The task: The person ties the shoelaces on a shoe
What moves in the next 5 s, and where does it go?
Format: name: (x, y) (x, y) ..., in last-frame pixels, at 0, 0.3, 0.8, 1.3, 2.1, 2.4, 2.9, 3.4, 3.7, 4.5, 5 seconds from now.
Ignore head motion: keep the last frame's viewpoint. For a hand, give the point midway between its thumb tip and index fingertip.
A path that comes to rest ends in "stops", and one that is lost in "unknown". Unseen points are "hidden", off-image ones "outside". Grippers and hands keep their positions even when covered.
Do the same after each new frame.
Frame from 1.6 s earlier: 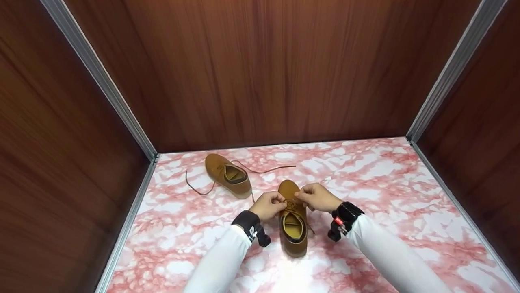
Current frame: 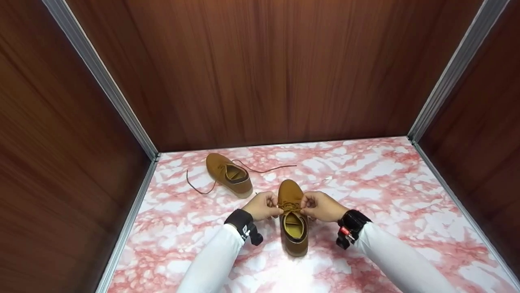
left hand: (283, 207) (283, 205) (286, 208) (293, 207) stops

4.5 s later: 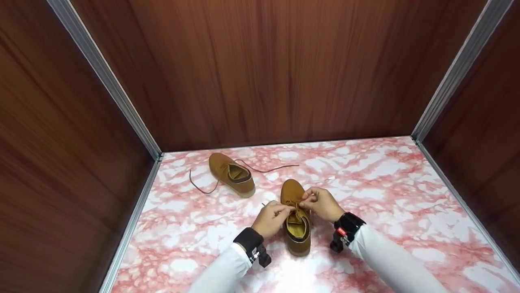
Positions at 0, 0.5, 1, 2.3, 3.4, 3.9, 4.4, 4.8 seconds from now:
left hand: (296, 206) (298, 208) (296, 208) (292, 201) (283, 201) (275, 204) (270, 206) (276, 203)
right hand: (305, 200) (308, 201) (308, 210) (308, 207) (314, 202) (322, 202) (326, 204) (318, 197)

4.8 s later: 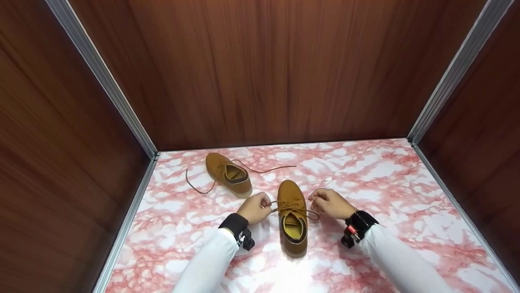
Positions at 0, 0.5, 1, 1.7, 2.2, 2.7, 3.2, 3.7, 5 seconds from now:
right hand: (315, 199) (307, 208) (321, 207) (318, 213) (319, 214) (323, 204) (326, 205) (329, 204) (326, 210)

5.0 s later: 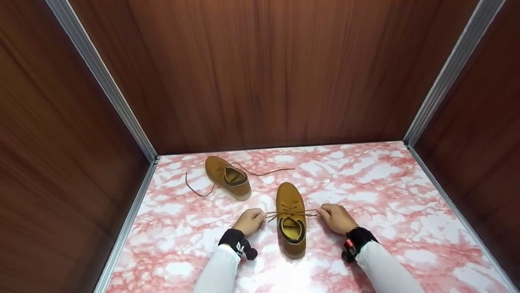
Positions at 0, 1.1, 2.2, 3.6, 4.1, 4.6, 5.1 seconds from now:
tan suede shoe: (291, 220) (291, 220) (291, 220) (307, 181) (311, 173) stops
brown shoelace: (291, 214) (291, 212) (291, 212) (307, 175) (312, 169) stops
left hand: (269, 215) (273, 215) (280, 220) (307, 185) (313, 179) (310, 175) (302, 179)
right hand: (324, 211) (322, 213) (313, 221) (323, 186) (326, 178) stops

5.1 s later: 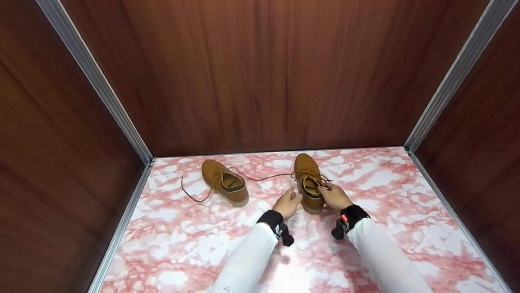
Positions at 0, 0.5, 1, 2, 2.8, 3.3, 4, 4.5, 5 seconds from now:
tan suede shoe: (225, 182) (225, 182) (225, 182) (225, 182) (225, 182) (225, 183) (234, 190) (249, 205) (264, 218)
brown shoelace: (223, 174) (223, 174) (223, 174) (223, 174) (222, 174) (221, 175) (231, 182) (247, 194) (263, 205)
left hand: (301, 186) (285, 194) (269, 203) (225, 191) (231, 183) (231, 187) (235, 197) (249, 211) (262, 225)
right hand: (324, 182) (321, 179) (308, 176) (267, 180) (253, 183) (249, 183) (250, 194) (268, 209) (279, 215)

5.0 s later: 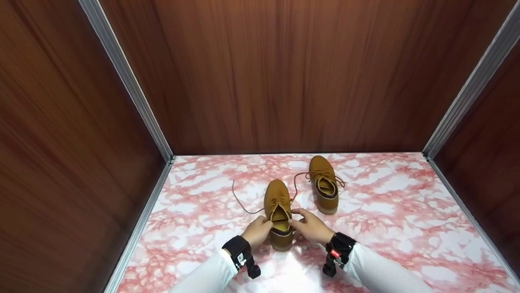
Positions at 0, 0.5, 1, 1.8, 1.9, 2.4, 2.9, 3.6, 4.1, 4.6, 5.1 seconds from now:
tan suede shoe: (279, 215) (285, 223) stops
brown shoelace: (278, 203) (285, 210) (286, 211) (287, 211) (286, 212) (286, 212) (286, 212) (286, 209) (288, 206) (294, 204) (298, 205)
left hand: (277, 221) (282, 231) (277, 218) (275, 213) (275, 214) (273, 215) (271, 213) (274, 197) (282, 187) (295, 189) (290, 197)
right hand: (294, 213) (300, 224) (305, 212) (301, 211) (302, 211) (304, 211) (304, 213) (308, 191) (309, 179) (313, 179) (313, 181)

